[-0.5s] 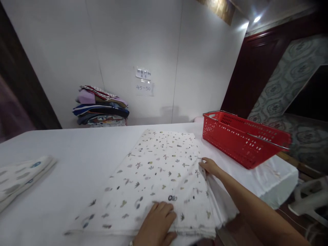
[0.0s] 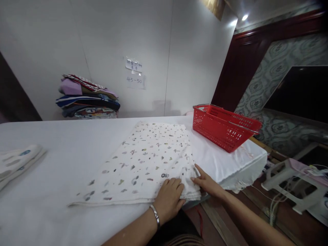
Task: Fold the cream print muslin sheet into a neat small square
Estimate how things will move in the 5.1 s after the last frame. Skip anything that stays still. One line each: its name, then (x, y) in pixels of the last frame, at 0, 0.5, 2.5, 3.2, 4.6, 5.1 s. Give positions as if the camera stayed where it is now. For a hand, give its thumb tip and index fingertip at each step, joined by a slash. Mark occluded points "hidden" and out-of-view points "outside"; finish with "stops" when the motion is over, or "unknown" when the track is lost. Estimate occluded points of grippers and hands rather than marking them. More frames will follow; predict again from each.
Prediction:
cream printed muslin sheet: (151, 161) (151, 160) (127, 78) (138, 137) (141, 158) (139, 153)
left hand: (184, 202)/(185, 189) (182, 188)/(185, 186) (37, 35)/(54, 52) (72, 163)/(76, 162) unknown
right hand: (191, 177)/(195, 165) (189, 177)/(192, 163) (183, 74)/(185, 68) (183, 143)/(184, 141) (168, 125)/(170, 122) (170, 126)/(172, 124)

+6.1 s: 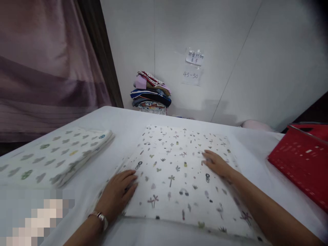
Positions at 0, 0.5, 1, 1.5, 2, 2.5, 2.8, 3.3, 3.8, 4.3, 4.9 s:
cream printed muslin sheet: (180, 167) (182, 172) (187, 176) (187, 179) (186, 177) (186, 177) (185, 178) (188, 179) (189, 185) stops
left hand: (136, 185)/(137, 177) (134, 187)/(137, 183) (158, 219)/(161, 213) (156, 215)/(164, 217) (164, 218)/(165, 216) (157, 222)/(162, 222) (156, 219)/(161, 221) (157, 220)/(160, 221) (159, 222)/(159, 220) (139, 224)/(141, 219) (130, 219)/(136, 213)
right hand: (208, 157)/(206, 150) (245, 196)/(241, 188) (198, 235)/(192, 224) (200, 228)/(192, 221) (200, 227)/(193, 221) (197, 230)/(189, 222) (194, 234)/(187, 224) (192, 231)/(186, 222) (165, 224)/(162, 221) (165, 225)/(161, 220) (162, 220)/(155, 209)

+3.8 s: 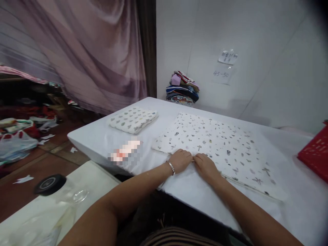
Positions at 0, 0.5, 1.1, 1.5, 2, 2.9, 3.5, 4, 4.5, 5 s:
cream printed muslin sheet: (213, 143) (213, 142) (212, 142) (213, 142) (212, 141) (213, 143) (213, 141) (203, 137) stops
left hand: (190, 160)/(190, 161) (180, 155)/(180, 156) (174, 153)/(177, 153) (174, 153)/(174, 155) (172, 152)/(173, 155) (160, 148)/(165, 148) (160, 150)/(168, 146) (179, 157)/(183, 149) stops
right hand: (194, 161)/(192, 161) (196, 160)/(192, 159) (193, 159)/(188, 154) (189, 158)/(183, 154) (185, 158)/(183, 156) (183, 157)/(181, 157) (183, 157)/(182, 157) (205, 162)/(202, 158) (292, 196)/(285, 188) (285, 188)/(278, 177)

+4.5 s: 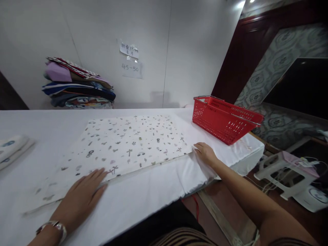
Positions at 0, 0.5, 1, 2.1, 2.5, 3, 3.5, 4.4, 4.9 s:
right hand: (196, 150)/(193, 147) (192, 147)/(188, 143) (194, 146)/(189, 144) (190, 151)/(193, 153) (192, 151)/(196, 153) (194, 147)/(197, 152) (190, 145)/(195, 149) (191, 152)/(196, 154) (191, 153)/(196, 153)

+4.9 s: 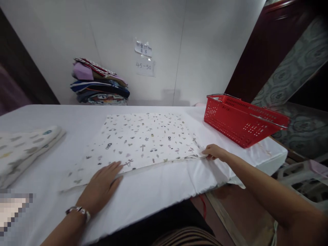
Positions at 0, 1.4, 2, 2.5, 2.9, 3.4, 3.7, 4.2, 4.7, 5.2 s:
cream printed muslin sheet: (141, 139) (151, 142) (151, 142) (151, 142) (151, 142) (151, 142) (151, 142) (151, 142) (153, 135) (155, 137)
left hand: (121, 179)/(123, 165) (111, 164)/(110, 156) (133, 127)/(130, 124) (124, 118)/(120, 116) (131, 118)/(127, 115) (136, 125)/(135, 121) (124, 149)/(124, 140) (119, 153)/(117, 145) (62, 185)/(63, 182) (67, 199)/(67, 196)
right hand: (203, 152)/(207, 153) (190, 149)/(189, 143) (181, 141)/(182, 134) unknown

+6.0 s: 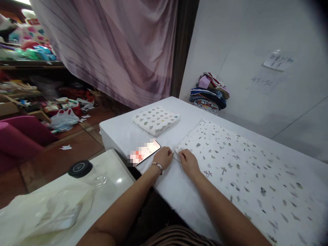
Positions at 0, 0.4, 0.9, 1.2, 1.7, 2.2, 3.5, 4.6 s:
left hand: (173, 153)/(171, 155) (174, 152)/(173, 156) (171, 152)/(171, 155) (175, 156)/(172, 156) (175, 152)/(172, 152) (175, 152)/(172, 149) (175, 155)/(174, 148) (176, 154)/(175, 148)

